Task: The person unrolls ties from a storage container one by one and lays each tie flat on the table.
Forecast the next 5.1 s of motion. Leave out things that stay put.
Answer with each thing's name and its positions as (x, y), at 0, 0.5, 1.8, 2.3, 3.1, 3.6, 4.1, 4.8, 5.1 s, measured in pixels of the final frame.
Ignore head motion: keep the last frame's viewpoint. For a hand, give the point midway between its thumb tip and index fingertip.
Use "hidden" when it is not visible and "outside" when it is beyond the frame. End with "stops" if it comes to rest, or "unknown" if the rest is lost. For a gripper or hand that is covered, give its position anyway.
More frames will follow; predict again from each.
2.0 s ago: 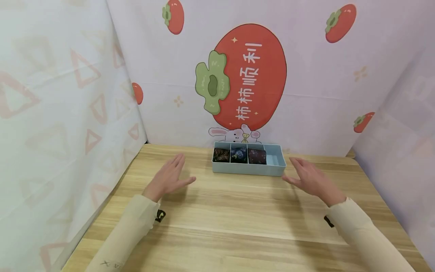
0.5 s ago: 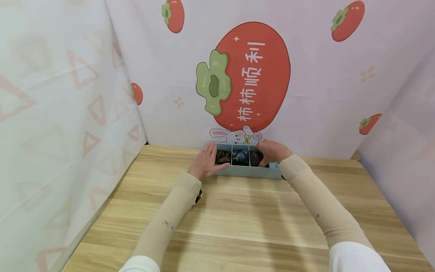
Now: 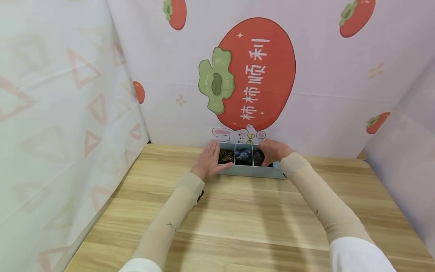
dark maroon tie with blue floral pattern: (259, 157) (258, 158) (259, 155) (262, 150) (263, 163) (255, 186) (245, 200) (240, 203) (240, 204)
right hand: (261, 162) (259, 162) (259, 157) (261, 152) (264, 167) (256, 190) (243, 201) (239, 201) (240, 202)

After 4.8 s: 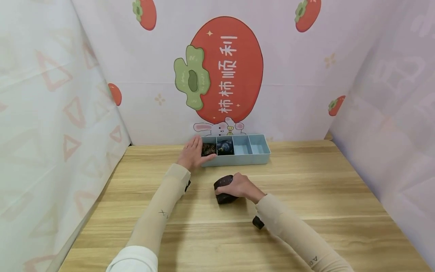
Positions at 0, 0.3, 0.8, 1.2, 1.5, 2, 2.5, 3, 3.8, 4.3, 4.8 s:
dark maroon tie with blue floral pattern: (225, 189) (225, 190) (229, 189) (230, 189) (230, 189) (230, 196) (231, 196) (233, 193) (241, 190) (244, 189) (240, 192)
right hand: (224, 188) (225, 189) (230, 189) (237, 192) (233, 184) (220, 188) (224, 188) (229, 187) (249, 183) (255, 182) (241, 184)

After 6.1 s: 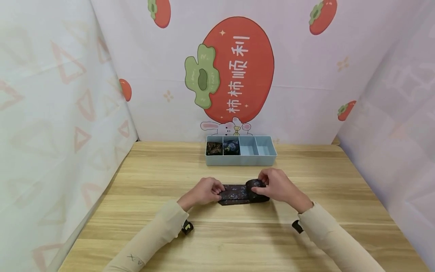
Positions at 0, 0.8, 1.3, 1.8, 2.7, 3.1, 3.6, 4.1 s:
left hand: (223, 197) (223, 197) (223, 197) (220, 197) (216, 197) (216, 197) (209, 197) (207, 197)
right hand: (256, 188) (251, 189) (259, 187) (267, 186) (263, 185) (265, 186) (268, 188) (265, 186)

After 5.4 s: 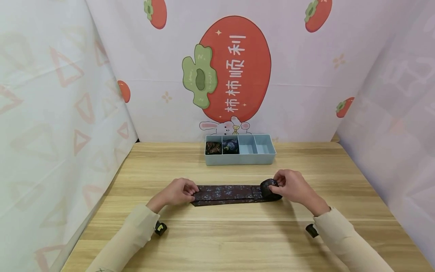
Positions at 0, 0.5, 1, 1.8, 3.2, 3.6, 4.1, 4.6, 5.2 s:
left hand: (195, 198) (195, 198) (192, 198) (189, 198) (189, 198) (187, 198) (180, 199) stops
right hand: (273, 186) (266, 185) (271, 188) (268, 186) (286, 184) (277, 184) (282, 185) (279, 185) (283, 186)

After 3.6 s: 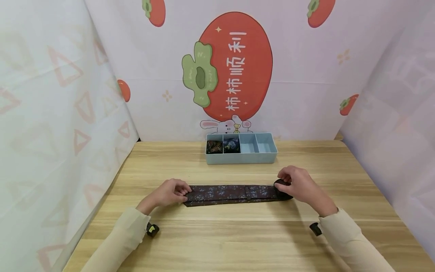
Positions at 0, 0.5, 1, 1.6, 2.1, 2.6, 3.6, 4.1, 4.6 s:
left hand: (188, 197) (181, 199) (180, 199) (180, 199) (180, 199) (180, 199) (171, 200) stops
right hand: (279, 184) (284, 185) (281, 184) (285, 186) (298, 184) (290, 183) (296, 186) (287, 185) (296, 184)

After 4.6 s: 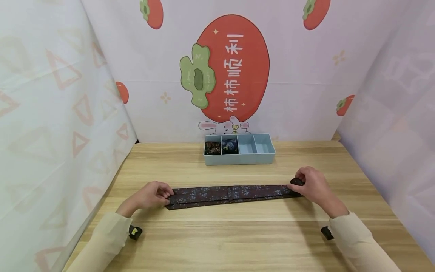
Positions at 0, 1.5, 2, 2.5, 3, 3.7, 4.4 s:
left hand: (170, 201) (158, 200) (159, 200) (159, 199) stops
right hand: (294, 185) (292, 183) (307, 183) (298, 181) (306, 183) (317, 181) (312, 185)

